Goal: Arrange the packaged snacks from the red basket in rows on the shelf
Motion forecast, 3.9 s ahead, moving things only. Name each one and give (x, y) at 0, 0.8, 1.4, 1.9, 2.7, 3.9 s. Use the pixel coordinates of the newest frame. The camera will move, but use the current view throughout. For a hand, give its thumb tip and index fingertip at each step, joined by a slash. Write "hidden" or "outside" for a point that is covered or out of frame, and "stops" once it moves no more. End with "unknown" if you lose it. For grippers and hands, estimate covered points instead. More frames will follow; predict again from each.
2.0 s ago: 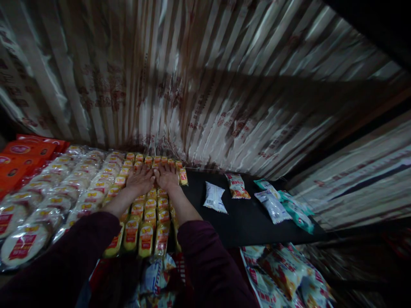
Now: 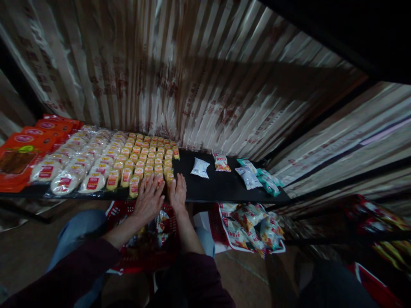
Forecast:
small yellow cake packet with red label: hidden hidden (179, 183) (155, 195) (138, 191) (161, 182)
left hand: (162, 196)/(163, 183) (151, 200)/(154, 186) (160, 205)/(166, 190) (137, 209)/(141, 192) (130, 199)/(133, 186) (143, 191)/(144, 176)
right hand: (175, 180)/(177, 174) (163, 181)/(176, 173) (174, 182)/(187, 176) (149, 195)/(163, 182) (134, 193)/(145, 177) (157, 182)/(168, 172)

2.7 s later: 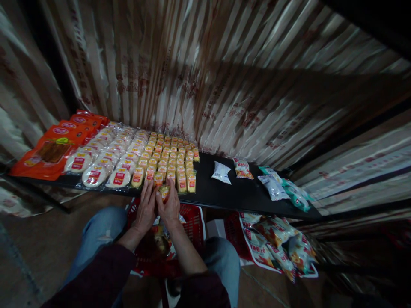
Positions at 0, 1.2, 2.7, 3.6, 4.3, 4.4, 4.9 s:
small yellow cake packet with red label: (164, 192) (185, 184) hidden (204, 181) (194, 180) (196, 180) (200, 194)
left hand: (154, 199)/(159, 185) (166, 191)/(169, 176) (182, 163)/(181, 157) (188, 192)/(189, 180) (182, 195)/(188, 183) (183, 196)/(188, 183) (164, 196)/(165, 179)
right hand: (159, 193)/(170, 178) (181, 184)/(191, 174) (184, 157)/(188, 150) (208, 173)/(211, 169) (196, 179)/(197, 175) (197, 179)/(198, 175) (203, 190)/(203, 185)

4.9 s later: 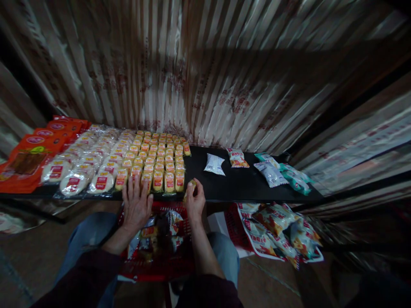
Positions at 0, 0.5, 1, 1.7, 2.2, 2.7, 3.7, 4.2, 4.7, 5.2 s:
small yellow cake packet with red label: (190, 189) (186, 189) (186, 191) (173, 210) (164, 217) (132, 190) (133, 180) stops
left hand: (150, 196)/(148, 178) (151, 191)/(149, 176) (152, 194)/(149, 178) (163, 233)/(166, 213) (161, 223)/(162, 211) (129, 199)/(127, 188) (132, 186)/(128, 180) (135, 188)/(134, 177) (136, 189)/(133, 176) (139, 191)/(132, 178)
right hand: (191, 184)/(194, 179) (189, 184)/(191, 180) (189, 186)/(191, 180) (172, 208)/(173, 200) (171, 212)/(169, 201) (137, 204)/(140, 192) (141, 196)/(134, 186) (143, 197)/(137, 186) (145, 201)/(140, 190) (158, 201)/(152, 190)

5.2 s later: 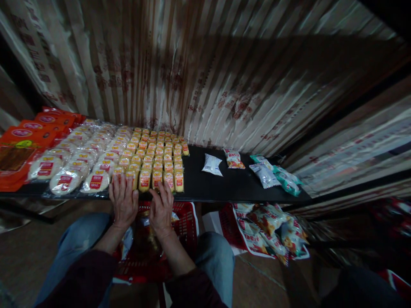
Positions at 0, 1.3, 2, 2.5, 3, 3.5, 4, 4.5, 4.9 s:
left hand: (137, 191)/(130, 178) (146, 184)/(141, 168) (151, 185)/(145, 168) (150, 185)/(144, 167) (150, 185)/(143, 168) (149, 184)/(143, 167) (150, 184)/(143, 167) (148, 187)/(142, 169) (153, 197)/(155, 182)
right hand: (157, 201)/(150, 190) (158, 185)/(162, 174) (158, 176)/(162, 167) (161, 172)/(159, 172) (165, 174)/(161, 168) (169, 168)/(164, 167) (170, 169)/(168, 163) (169, 190)/(179, 176) (165, 192)/(176, 176)

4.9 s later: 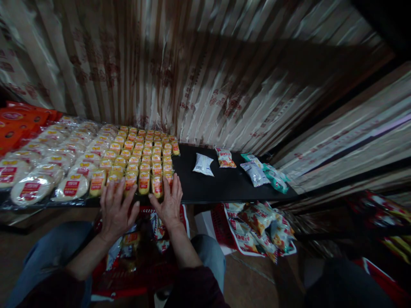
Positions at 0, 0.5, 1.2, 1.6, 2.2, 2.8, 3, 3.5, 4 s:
left hand: (138, 202)/(139, 186) (155, 210)/(160, 197) (157, 208)/(163, 192) (157, 205)/(162, 191) (160, 204)/(162, 188) (161, 203)/(162, 186) (164, 197)/(163, 179) (168, 187)/(166, 166) (168, 186)/(166, 168)
right hand: (153, 195)/(165, 178) (166, 188)/(168, 178) (168, 185)/(172, 172) (168, 185)/(171, 173) (167, 184)/(171, 173) (167, 180)/(174, 169) (168, 176)/(171, 164) (169, 169)/(168, 161) (171, 170)/(171, 160)

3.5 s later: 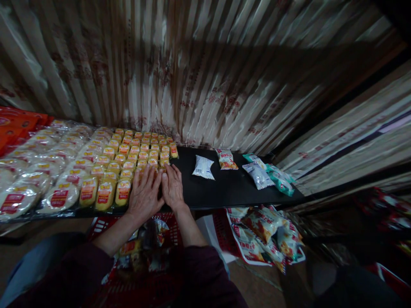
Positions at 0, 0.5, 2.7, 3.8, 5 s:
right hand: (165, 175)/(164, 165) (167, 175)/(167, 164) (138, 248)/(134, 248) (149, 243)/(151, 243) (136, 253)/(138, 248)

